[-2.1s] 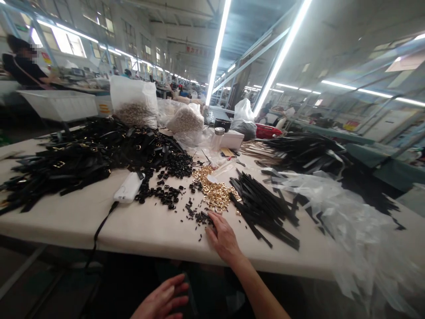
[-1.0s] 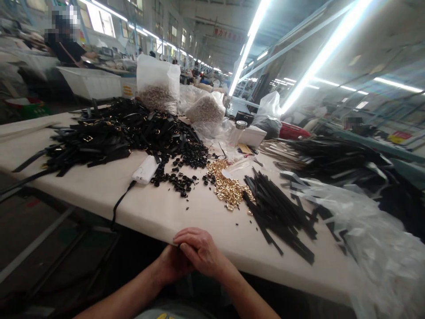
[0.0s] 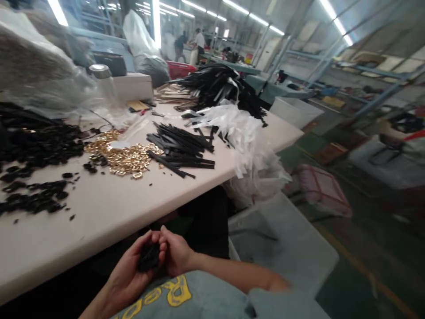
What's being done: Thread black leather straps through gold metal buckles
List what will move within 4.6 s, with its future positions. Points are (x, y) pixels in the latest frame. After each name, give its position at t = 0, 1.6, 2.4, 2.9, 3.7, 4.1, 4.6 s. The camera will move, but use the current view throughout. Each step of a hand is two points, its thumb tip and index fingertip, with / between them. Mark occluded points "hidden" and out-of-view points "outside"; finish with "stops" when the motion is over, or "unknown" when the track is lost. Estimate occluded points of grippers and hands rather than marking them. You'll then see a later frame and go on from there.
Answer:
black leather strap: hidden hidden (163, 158) (121, 163) (100, 151) (105, 147) (104, 156)
left hand: (154, 235)/(155, 238) (182, 232)/(183, 229) unknown
right hand: (163, 221)/(156, 236) (238, 199)/(238, 192) (167, 161)/(167, 159) (135, 163)/(136, 166) (114, 153)/(112, 154) (104, 141)/(101, 141) (113, 156)/(103, 152)

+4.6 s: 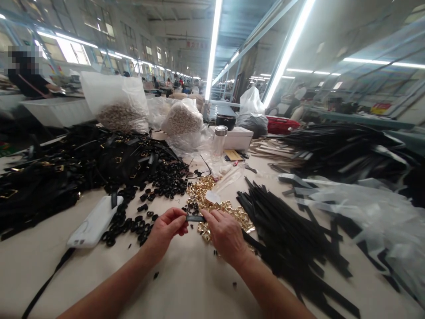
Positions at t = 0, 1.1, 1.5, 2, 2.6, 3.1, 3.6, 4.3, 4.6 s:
black leather strap: (201, 219) (203, 233) (206, 228) (204, 231) (210, 227) (205, 228) (206, 228) (197, 228) (198, 230)
black keeper loop: hidden hidden hidden hidden hidden (171, 215) (178, 216) (188, 224) (191, 227)
left hand: (186, 216)/(185, 216) (192, 234)/(198, 235) (189, 218)/(188, 228) (192, 224)/(189, 231) (160, 200)/(162, 204) (171, 218)/(173, 215) (181, 213)/(183, 213) (188, 222)/(187, 219) (191, 224)/(190, 223)
right hand: (207, 220)/(200, 211) (197, 229)/(200, 232) (200, 227)/(200, 227) (196, 231)/(196, 225) (204, 225)/(208, 229) (204, 227)/(204, 230) (204, 225)/(203, 229) (199, 230)/(203, 234) (198, 232)/(204, 236)

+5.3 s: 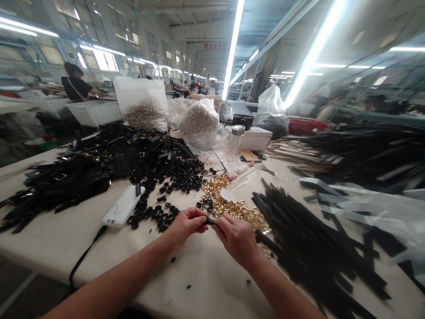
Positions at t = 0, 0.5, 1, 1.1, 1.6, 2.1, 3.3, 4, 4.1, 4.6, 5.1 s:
black leather strap: (212, 222) (211, 223) (215, 224) (219, 225) (215, 226) (225, 212) (225, 213) (225, 214) (223, 213) (221, 210) (218, 214)
left hand: (208, 216)/(206, 217) (208, 221)/(206, 218) (210, 223)/(210, 218) (210, 222)/(208, 218) (211, 224)/(208, 222) (204, 213)/(202, 213) (213, 210)/(212, 208) (211, 215)/(217, 206) (211, 214)/(213, 209) (215, 212)/(211, 209) (213, 208)/(210, 205)
right hand: (214, 223)/(216, 228) (213, 224)/(215, 228) (213, 222)/(214, 224) (212, 223)/(212, 212) (207, 228)/(207, 221) (225, 214)/(220, 210) (223, 215)/(221, 214) (223, 216)/(219, 214) (223, 216)/(220, 214) (220, 214)/(219, 215) (218, 217)/(216, 218)

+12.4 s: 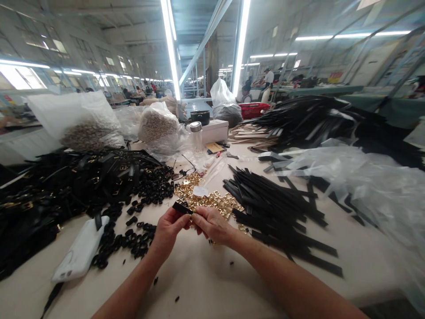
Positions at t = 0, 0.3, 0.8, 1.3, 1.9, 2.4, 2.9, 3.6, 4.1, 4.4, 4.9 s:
black leather strap: (184, 209) (183, 209) (184, 208) (183, 209) (188, 212) (196, 225) (196, 218) (189, 213) (196, 191) (186, 195) (174, 207)
gold metal buckle: (191, 215) (191, 216) (191, 215) (190, 214) (193, 212) (193, 216) (190, 217) (188, 225) (196, 215) (193, 217) (189, 221)
left hand: (189, 215)/(188, 212) (190, 215)/(188, 214) (190, 216)/(189, 215) (189, 215)/(189, 214) (189, 216)/(192, 209) (193, 221)/(195, 216) (190, 219)/(191, 218) (188, 213)/(188, 216) (198, 217)/(197, 219) (189, 213)/(188, 206) (187, 215)/(189, 213)
right hand: (191, 216)/(192, 227) (191, 216)/(191, 227) (192, 216)/(192, 226) (191, 217)/(191, 226) (194, 217)/(195, 225) (188, 222)/(192, 231) (195, 213)/(205, 221) (188, 220)/(188, 219) (193, 209)/(191, 212) (192, 211)/(193, 218) (187, 220)/(188, 227)

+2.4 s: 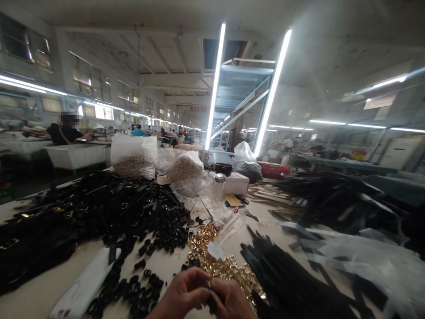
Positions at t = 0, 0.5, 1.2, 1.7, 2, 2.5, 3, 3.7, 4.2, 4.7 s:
black leather strap: (211, 300) (212, 289) (206, 278) (217, 251) (206, 253) (193, 264) (198, 257) (200, 260) (198, 264) (203, 262)
gold metal buckle: (209, 284) (205, 284) (203, 295) (213, 284) (210, 286) (205, 290) hidden hidden hidden hidden
black keeper loop: hidden hidden hidden hidden hidden hidden hidden (158, 282) (171, 271) (196, 277)
left hand: (210, 292)/(210, 286) (208, 288)/(207, 286) (206, 278)/(204, 281) (215, 288)/(212, 291) (207, 278)/(205, 268) (205, 281)/(206, 279) (181, 252)/(182, 249) (156, 281)/(160, 277) (169, 278)/(168, 279) (198, 273)/(195, 275)
right hand: (205, 291)/(204, 308) (212, 280)/(220, 298) (204, 288)/(203, 286) (213, 275)/(208, 278) (210, 277)/(209, 286) (205, 287)/(201, 298) (208, 280)/(212, 289) (208, 281)/(210, 290) (205, 286)/(207, 294) (208, 279)/(209, 288)

